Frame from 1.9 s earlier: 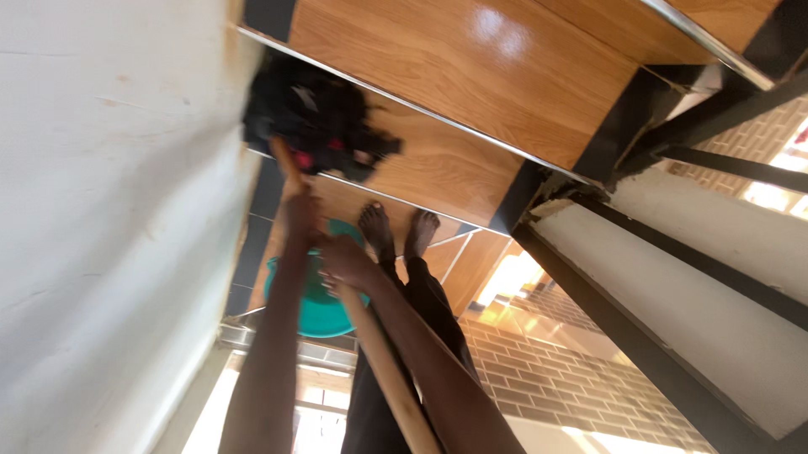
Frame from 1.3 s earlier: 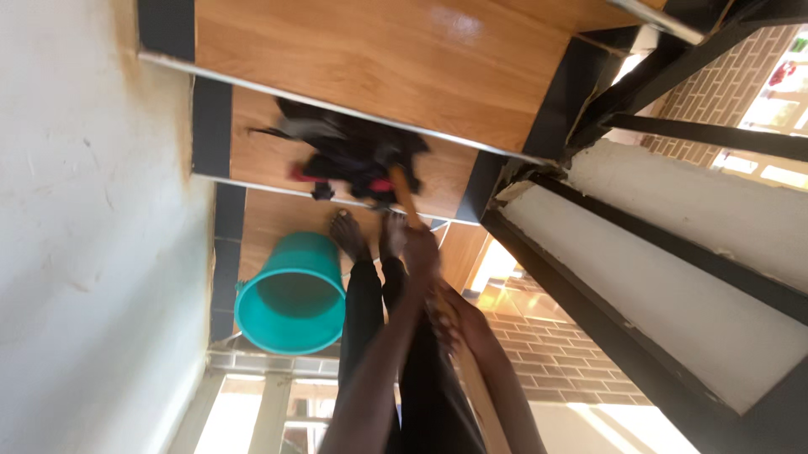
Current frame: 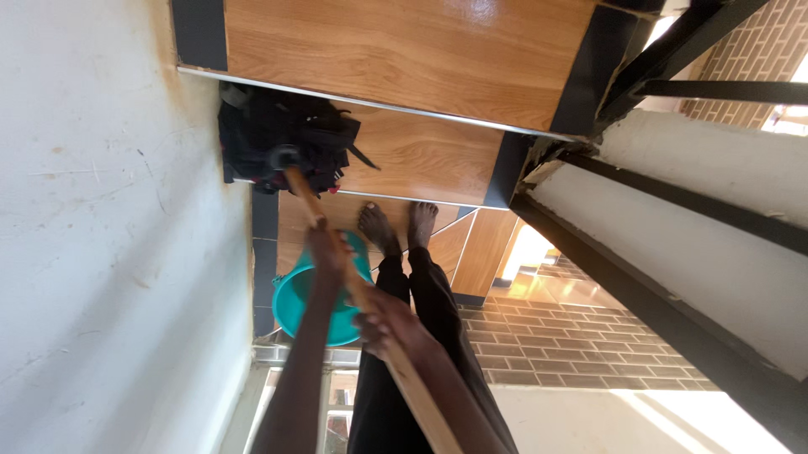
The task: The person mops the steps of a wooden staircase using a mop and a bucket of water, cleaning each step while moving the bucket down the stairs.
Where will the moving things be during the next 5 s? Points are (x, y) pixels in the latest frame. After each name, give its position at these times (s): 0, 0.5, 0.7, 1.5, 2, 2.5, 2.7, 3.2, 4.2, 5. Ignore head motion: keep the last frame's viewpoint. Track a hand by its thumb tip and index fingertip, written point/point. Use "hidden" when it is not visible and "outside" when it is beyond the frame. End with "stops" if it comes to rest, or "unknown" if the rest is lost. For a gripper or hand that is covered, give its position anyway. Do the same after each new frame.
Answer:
black rag mop with wooden handle: (298, 182) (502, 198) (522, 203) (259, 191) (443, 183) (474, 214) (401, 216) (263, 203) (418, 208) (254, 209)
left hand: (319, 216)/(331, 226) (520, 245)/(520, 254) (538, 246)/(541, 256) (284, 219)/(300, 226) (449, 219)/(464, 226) (496, 254)/(495, 257) (439, 254)/(441, 251) (299, 225)/(314, 228) (446, 243)/(440, 251) (297, 231)/(306, 236)
right hand: (364, 287)/(353, 303) (560, 317)/(539, 322) (571, 325)/(545, 334) (317, 283)/(322, 298) (498, 302)/(485, 314) (525, 323)/(507, 338) (453, 323)/(447, 343) (334, 283)/(332, 304) (470, 317)/(454, 330) (339, 297)/(334, 316)

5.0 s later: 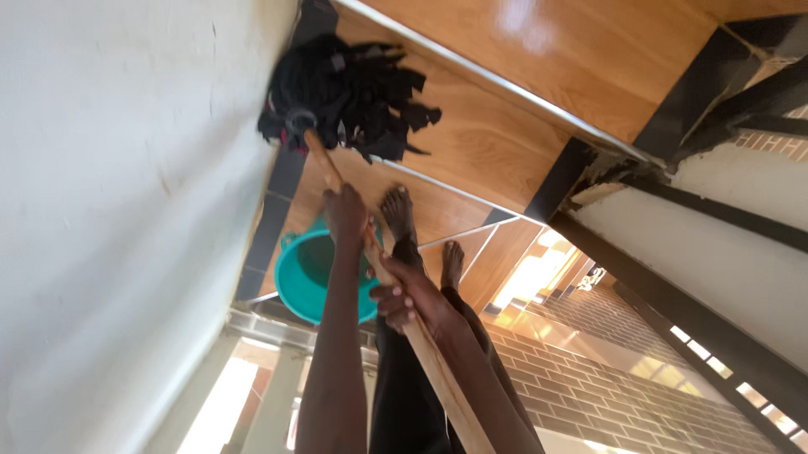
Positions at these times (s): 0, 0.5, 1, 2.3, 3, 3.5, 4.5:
black rag mop with wooden handle: (317, 146) (483, 214) (533, 294) (328, 217) (470, 254) (436, 238) (422, 235)
left hand: (345, 189)/(350, 198) (498, 247)/(483, 245) (549, 345)/(538, 340) (357, 227)/(356, 225) (507, 288)/(482, 280) (483, 270)/(458, 262) (469, 270)/(445, 263)
right hand: (388, 264)/(377, 283) (546, 337)/(531, 349) (581, 416)/(561, 418) (373, 289)/(374, 285) (543, 359)/(534, 346) (513, 328)/(506, 306) (503, 330)/(492, 320)

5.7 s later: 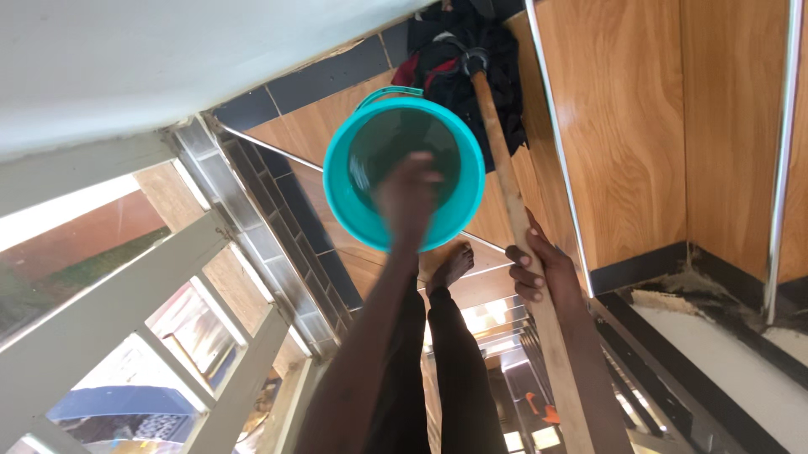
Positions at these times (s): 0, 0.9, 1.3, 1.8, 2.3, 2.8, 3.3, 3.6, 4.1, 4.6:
black rag mop with wooden handle: (485, 98) (445, 119) (446, 130) (447, 141) (315, 262) (261, 320) (286, 317) (289, 318) (322, 348) (357, 370)
teal plastic bucket: (404, 173) (393, 178) (372, 194) (356, 241) (344, 356) (341, 397) (333, 393) (339, 399) outside outside
left hand: (418, 185)/(425, 163) (317, 205)/(328, 207) (388, 225)/(398, 242) (364, 275)/(392, 286) (349, 396)/(368, 381) (335, 438)/(380, 440) (333, 434)/(374, 432) (340, 437)/(386, 432) outside/(398, 444) outside/(442, 449)
right hand: (534, 233)/(521, 207) (529, 227)/(515, 235) (550, 214)/(549, 230) (565, 214)/(557, 220) (446, 339)/(437, 305) (333, 337)/(340, 344) (330, 322)/(337, 327) (333, 316)/(339, 322) (360, 340)/(368, 343) (381, 356)/(387, 359)

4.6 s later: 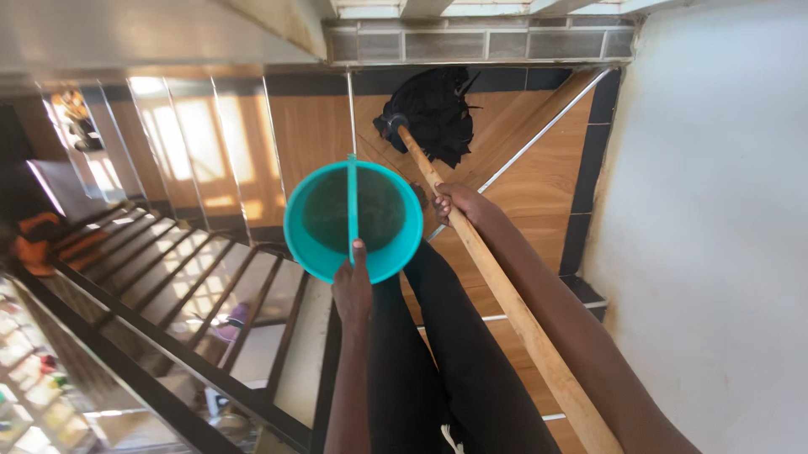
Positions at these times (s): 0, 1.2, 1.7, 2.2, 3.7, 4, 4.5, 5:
black rag mop with wooden handle: (413, 145) (361, 147) (359, 144) (354, 147) (444, 152) (534, 191) (583, 300) (529, 269)
teal plastic bucket: (353, 221) (289, 197) (301, 189) (296, 196) (303, 200) stops
left hand: (359, 243)/(356, 249) (275, 206)/(290, 216) (293, 197)/(298, 204) (283, 202)/(287, 206) (450, 178)/(443, 192) (554, 231)/(538, 242) (532, 328)/(532, 347) (491, 296)/(488, 307)
right hand: (436, 185)/(438, 195) (413, 177)/(409, 188) (410, 174)/(406, 185) (403, 173)/(401, 185) (501, 220)/(496, 235) (586, 296)/(574, 308) (584, 417)/(572, 426) (514, 341)/(508, 344)

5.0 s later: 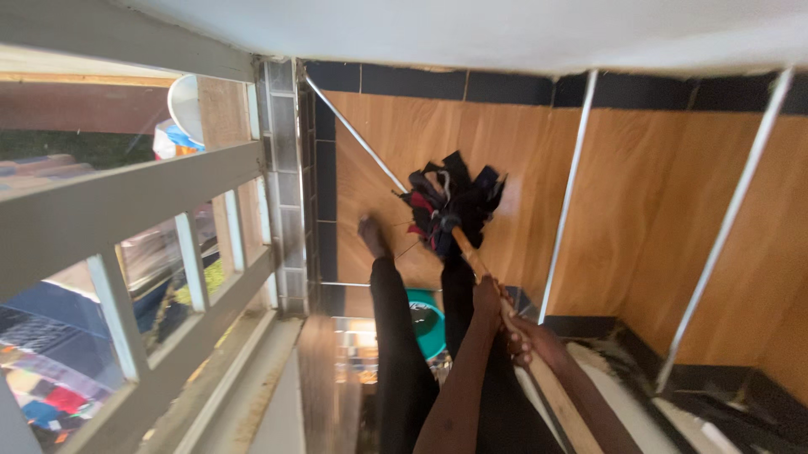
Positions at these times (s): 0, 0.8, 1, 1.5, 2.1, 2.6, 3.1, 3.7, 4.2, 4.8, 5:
black rag mop with wooden handle: (463, 243) (362, 120) (417, 168) (497, 273) (460, 117) (446, 187) (509, 126) (344, 121) (473, 139) (487, 231) (476, 192)
left hand: (489, 277)/(498, 287) (373, 162)/(380, 175) (431, 226)/(423, 227) (484, 296)/(486, 306) (447, 132)/(452, 145) (438, 209)/(434, 216) (500, 154)/(497, 165) (345, 140)/(352, 149) (468, 166)/(467, 172) (484, 261)/(482, 269) (471, 217)/(470, 227)
right hand: (512, 318)/(509, 329) (391, 198)/(388, 207) (447, 260)/(439, 264) (499, 344)/(486, 348) (461, 164)/(459, 167) (440, 241)/(439, 238) (502, 182)/(493, 192) (352, 176)/(355, 184) (477, 202)/(467, 207) (486, 294)/(479, 293) (480, 244)/(472, 261)

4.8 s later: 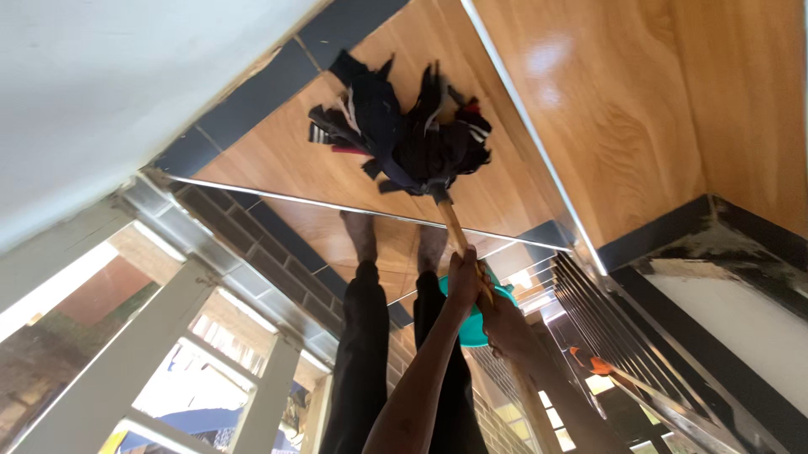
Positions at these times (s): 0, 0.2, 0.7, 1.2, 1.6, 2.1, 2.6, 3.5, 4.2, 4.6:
black rag mop with wooden handle: (449, 216) (401, 184) (336, 128) (397, 180) (499, 209) (335, 148) (258, 168) (418, 124) (249, 179) (257, 187)
left hand: (470, 249)/(474, 259) (421, 210)/(429, 221) (363, 139)/(377, 165) (421, 202)/(430, 221) (526, 241)/(523, 248) (357, 165)/(377, 175) (280, 182)/(290, 193) (423, 114)/(431, 132) (255, 181)/(273, 185) (266, 193)/(278, 194)
right hand: (484, 303)/(477, 303) (434, 254)/(439, 278) (364, 190)/(372, 217) (425, 257)/(425, 285) (512, 287)/(513, 315) (352, 229)/(371, 229) (292, 228)/(310, 255) (427, 186)/(416, 203) (277, 241)/(276, 228) (294, 254)/(300, 250)

